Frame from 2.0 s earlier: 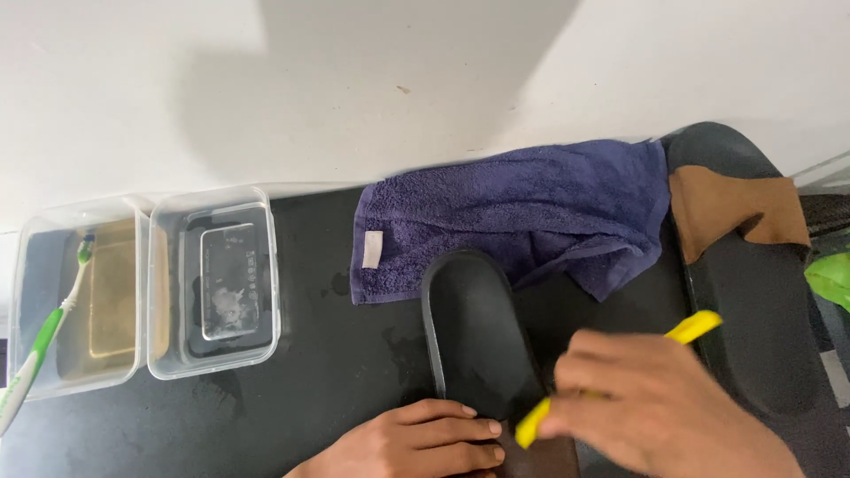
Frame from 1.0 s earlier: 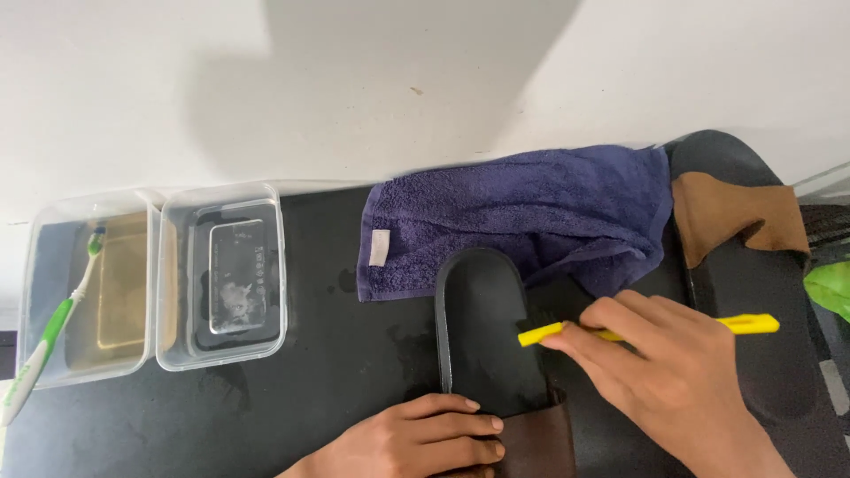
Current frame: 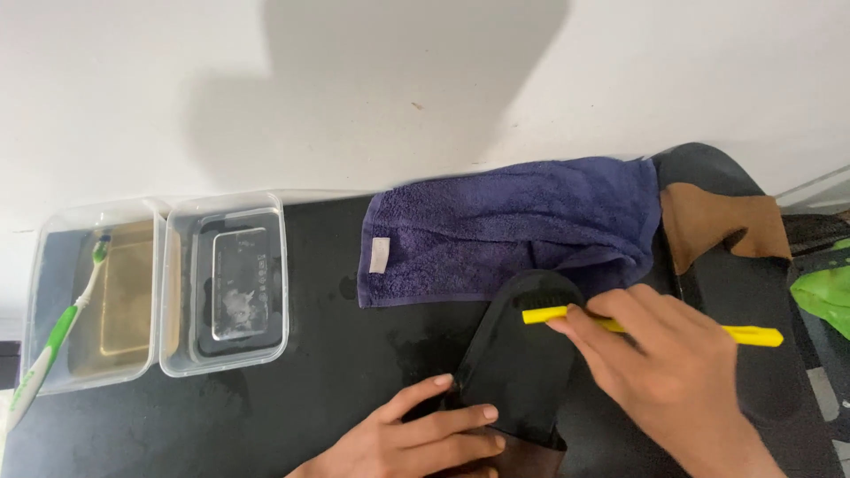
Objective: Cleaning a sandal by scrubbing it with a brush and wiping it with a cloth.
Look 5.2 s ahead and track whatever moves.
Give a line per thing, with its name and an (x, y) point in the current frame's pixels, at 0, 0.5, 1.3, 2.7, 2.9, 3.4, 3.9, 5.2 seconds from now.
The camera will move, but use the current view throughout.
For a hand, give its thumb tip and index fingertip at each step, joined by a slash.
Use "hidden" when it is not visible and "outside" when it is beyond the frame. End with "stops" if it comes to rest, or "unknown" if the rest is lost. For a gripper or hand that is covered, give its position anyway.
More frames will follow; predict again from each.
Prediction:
yellow scrub brush: (651, 327) (635, 353) (607, 387) (582, 381) (663, 345) (616, 338) (563, 397) (546, 411)
black sandal with dark brown strap: (514, 392) (513, 388) (513, 385) (506, 385) (509, 385) (511, 389) (502, 381) (482, 395)
left hand: outside/(505, 459) outside/(502, 455) (473, 469)/(503, 437) (491, 467)/(495, 443) (486, 469)/(504, 461) (491, 467)/(503, 437) (460, 428)/(457, 390) (415, 406)/(454, 374)
right hand: (546, 327)/(569, 333) (541, 401)/(555, 397) (518, 418)/(574, 457) (505, 374)/(552, 416) (561, 312)/(595, 373) (536, 333)/(549, 323) (496, 438)/(522, 439) (466, 424)/(476, 438)

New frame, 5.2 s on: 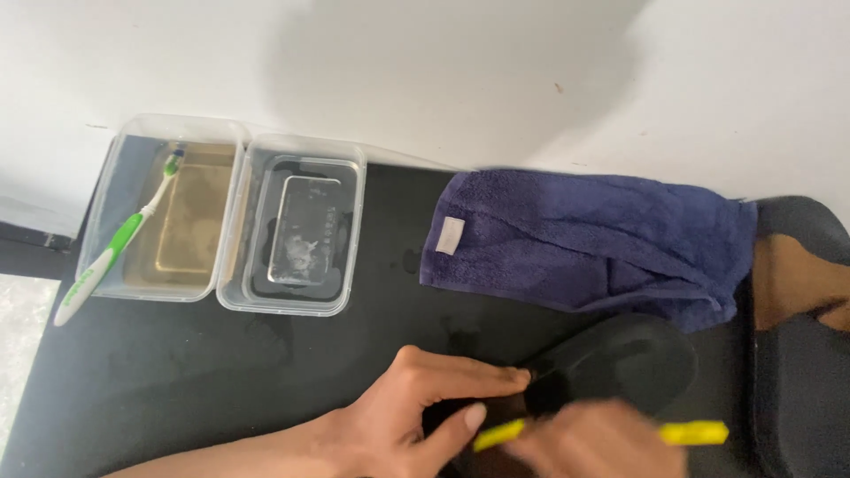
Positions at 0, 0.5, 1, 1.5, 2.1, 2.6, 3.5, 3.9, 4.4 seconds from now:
yellow scrub brush: (600, 433) (650, 400) (638, 404) (637, 421) (646, 395) (616, 413) (637, 400) (637, 419) (680, 388)
black sandal with dark brown strap: (558, 405) (563, 410) (570, 415) (572, 436) (576, 445) (571, 446) (570, 459) stops
left hand: (483, 399)/(525, 375) (495, 414)/(524, 340) (503, 417)/(525, 365) (505, 433)/(537, 397) (511, 440)/(534, 413) (515, 441)/(533, 421) (521, 445)/(532, 439) (514, 438)/(532, 452) (516, 440)/(530, 453)
right hand: (512, 425)/(516, 441) (548, 386)/(550, 393) (570, 411)/(578, 410) (543, 424)/(569, 425) (597, 426)/(574, 421) (565, 440)/(571, 440) (555, 446)/(575, 426) (567, 457)/(571, 454) (593, 434)/(584, 440)

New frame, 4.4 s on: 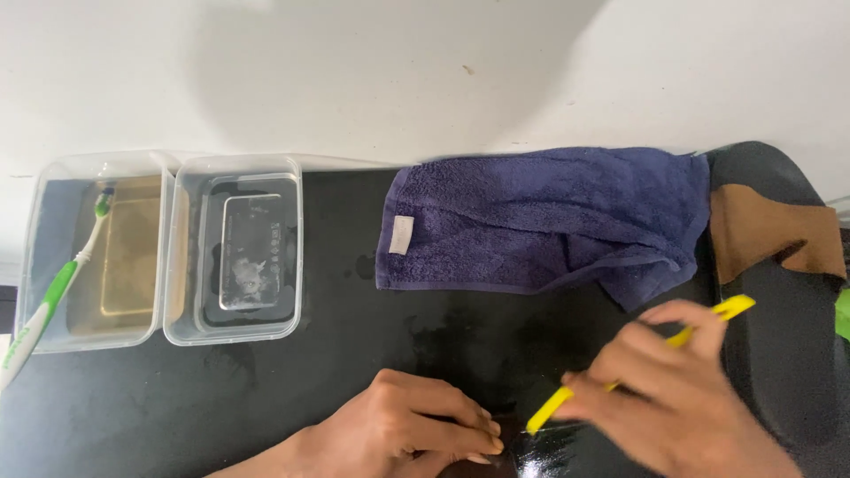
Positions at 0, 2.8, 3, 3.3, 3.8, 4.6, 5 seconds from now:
yellow scrub brush: (637, 362) (636, 357) (594, 382) (610, 347) (686, 350) (611, 356) (618, 416)
black sandal with dark brown strap: (538, 454) hidden (483, 351) (487, 352) (473, 341) (478, 337) (480, 335)
right hand: (556, 421)/(551, 428) (556, 367)/(574, 345) (524, 407)/(537, 391) (541, 388)/(540, 371) (543, 359)/(545, 381) (509, 419)/(541, 388) (497, 434)/(559, 440)

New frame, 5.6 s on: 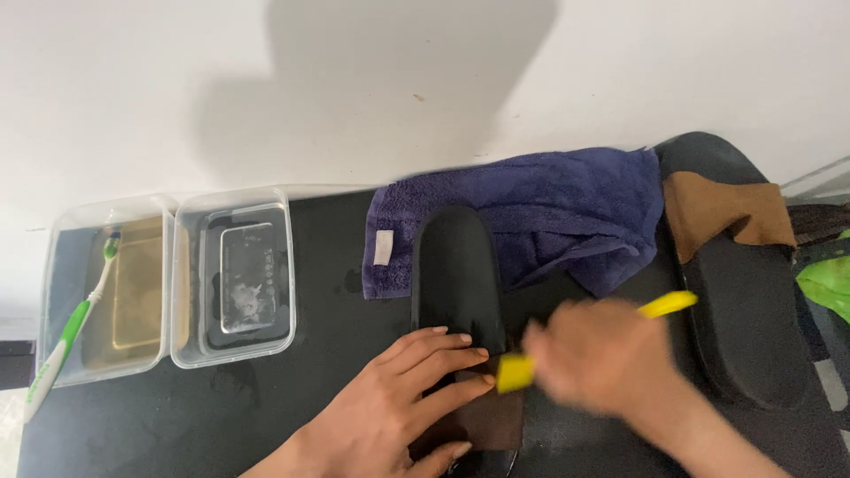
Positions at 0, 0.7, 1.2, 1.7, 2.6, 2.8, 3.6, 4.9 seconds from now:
yellow scrub brush: (598, 335) (652, 300) (615, 321) (596, 331) (581, 342) (583, 346) (588, 331) (587, 347)
left hand: (473, 443)/(494, 387) (472, 442)/(491, 396) (471, 448)/(489, 398) (465, 458)/(489, 419) (495, 457)/(475, 426) (496, 428)/(463, 424) (483, 466)/(502, 385) (477, 438)/(503, 404)
right hand: (532, 331)/(569, 361) (546, 325)/(571, 316) (529, 336)/(555, 318) (516, 352)/(538, 332) (504, 368)/(528, 341) (505, 376)/(528, 345) (499, 401)/(532, 374) (514, 371)/(535, 375)

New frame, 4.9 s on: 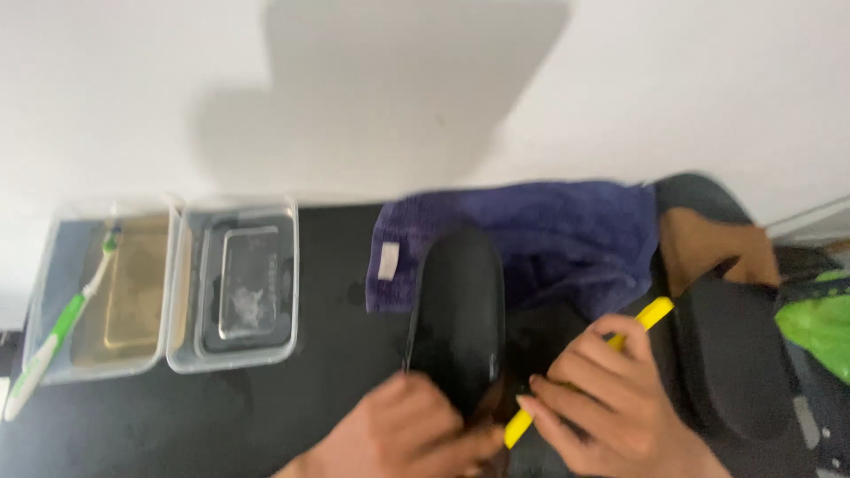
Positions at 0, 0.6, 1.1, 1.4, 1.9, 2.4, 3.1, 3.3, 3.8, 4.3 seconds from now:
yellow scrub brush: (587, 369) (577, 368) (568, 356) (566, 373) (564, 378) (576, 393) (584, 365) (565, 401) (553, 422) (551, 414)
black sandal with dark brown strap: (456, 361) (451, 373) (458, 373) (471, 377) (465, 367) (462, 374) (459, 358) (462, 359) (467, 360) (474, 367)
left hand: (476, 454)/(502, 421) (471, 450)/(496, 419) (462, 442)/(482, 425) (435, 414)/(445, 432) (476, 470)/(483, 426) (449, 448)/(467, 438) (462, 432)/(477, 403) (431, 426)/(480, 403) (418, 433)/(478, 409) (415, 430)/(481, 415)
right hand: (516, 389)/(535, 394) (518, 378)/(518, 373) (518, 372)/(515, 356) (528, 378)/(523, 362) (518, 398)/(517, 380) (526, 408)/(540, 421) (486, 437)/(543, 407) (479, 448)/(539, 436) (478, 446)/(531, 464) (487, 436)/(537, 461)

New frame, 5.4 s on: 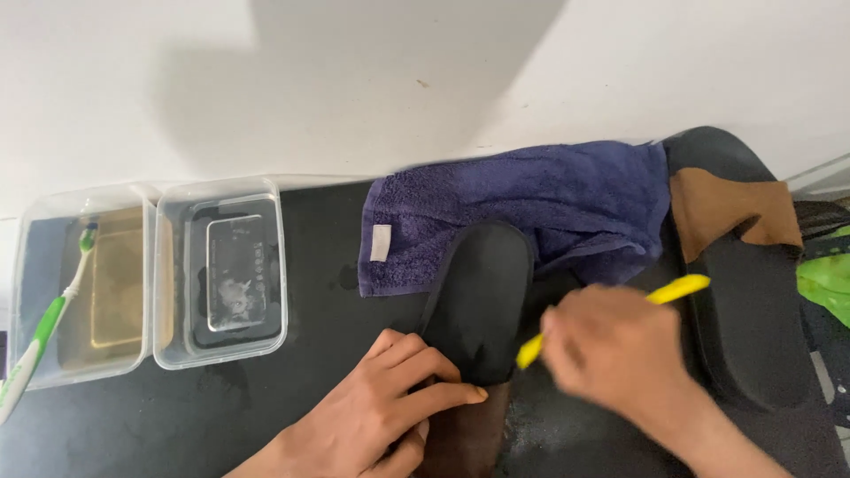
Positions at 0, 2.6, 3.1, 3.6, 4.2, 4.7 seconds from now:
yellow scrub brush: (611, 315) hidden (609, 434) (542, 462) (519, 435) (488, 455)
black sandal with dark brown strap: (470, 352) (426, 343) (426, 342) (434, 342) (427, 338) (422, 338)
left hand: (414, 421)/(483, 399) (364, 413)/(429, 376) (367, 415)/(431, 382) (406, 375)/(448, 373) (416, 373)/(443, 376) (421, 369)/(443, 378)

